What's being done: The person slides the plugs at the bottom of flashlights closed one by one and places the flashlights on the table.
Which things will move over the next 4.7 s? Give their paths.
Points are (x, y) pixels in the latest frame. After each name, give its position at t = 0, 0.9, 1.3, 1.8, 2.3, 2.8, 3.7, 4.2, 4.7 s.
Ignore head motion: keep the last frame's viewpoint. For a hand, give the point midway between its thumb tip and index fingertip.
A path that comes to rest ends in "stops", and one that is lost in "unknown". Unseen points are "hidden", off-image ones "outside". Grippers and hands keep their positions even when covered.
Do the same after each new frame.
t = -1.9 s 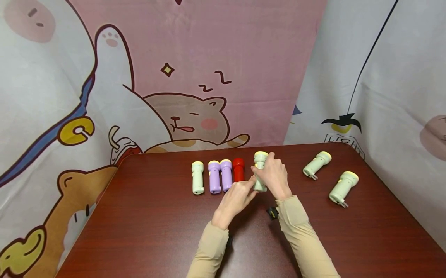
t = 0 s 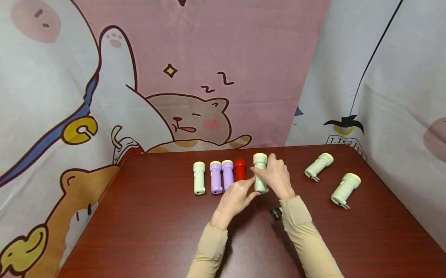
left hand: (261, 186) (236, 177) (233, 181) stops
right hand: (262, 166) (260, 165) (258, 165) (255, 167) (256, 169) (257, 168) (305, 153) (323, 159) (322, 165)

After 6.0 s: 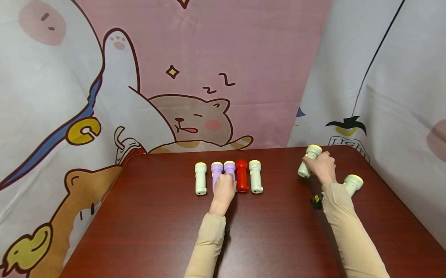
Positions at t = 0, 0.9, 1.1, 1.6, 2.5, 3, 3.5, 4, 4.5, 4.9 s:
pale green flashlight: (309, 161) (289, 161) (282, 162) (271, 165) (266, 165) stops
left hand: (236, 183) (246, 173) (251, 173) (262, 177) stops
right hand: (315, 158) (293, 158) (287, 159) (275, 161) (269, 163) stops

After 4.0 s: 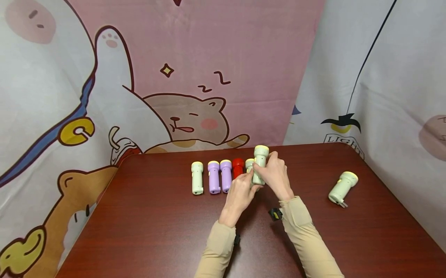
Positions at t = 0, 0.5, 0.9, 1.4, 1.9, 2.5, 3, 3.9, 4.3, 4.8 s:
left hand: (260, 178) (260, 177) (260, 178) (260, 178) (259, 178) (257, 178) (257, 178) (256, 179) (258, 181) (246, 175)

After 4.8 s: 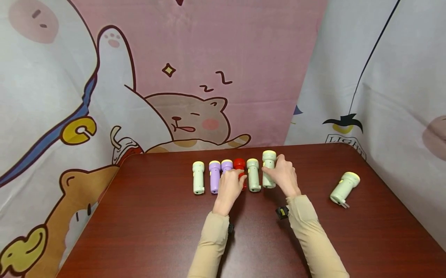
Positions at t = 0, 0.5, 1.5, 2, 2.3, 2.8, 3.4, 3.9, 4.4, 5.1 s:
right hand: (272, 166) (272, 169) (270, 172) (270, 172) (271, 172) (273, 170) (289, 166) (317, 167) (347, 172) (353, 185)

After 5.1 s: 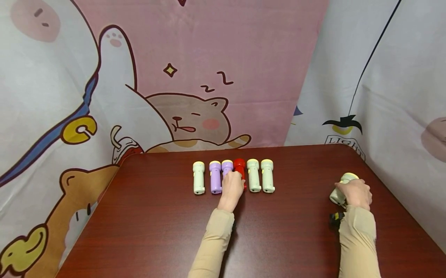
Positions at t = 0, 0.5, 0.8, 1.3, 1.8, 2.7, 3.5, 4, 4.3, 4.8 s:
pale green flashlight: (344, 189) (344, 189) (343, 188) (340, 184) (330, 177) (304, 170) (288, 169) (282, 167) (278, 166) (273, 166)
left hand: (245, 182) (245, 182) (245, 182) (244, 181) (245, 181) (244, 181) (246, 180) (256, 175) (266, 177) (273, 178)
right hand: (353, 186) (353, 187) (352, 186) (349, 183) (336, 176) (310, 166) (293, 164) (286, 161) (282, 161) (277, 162)

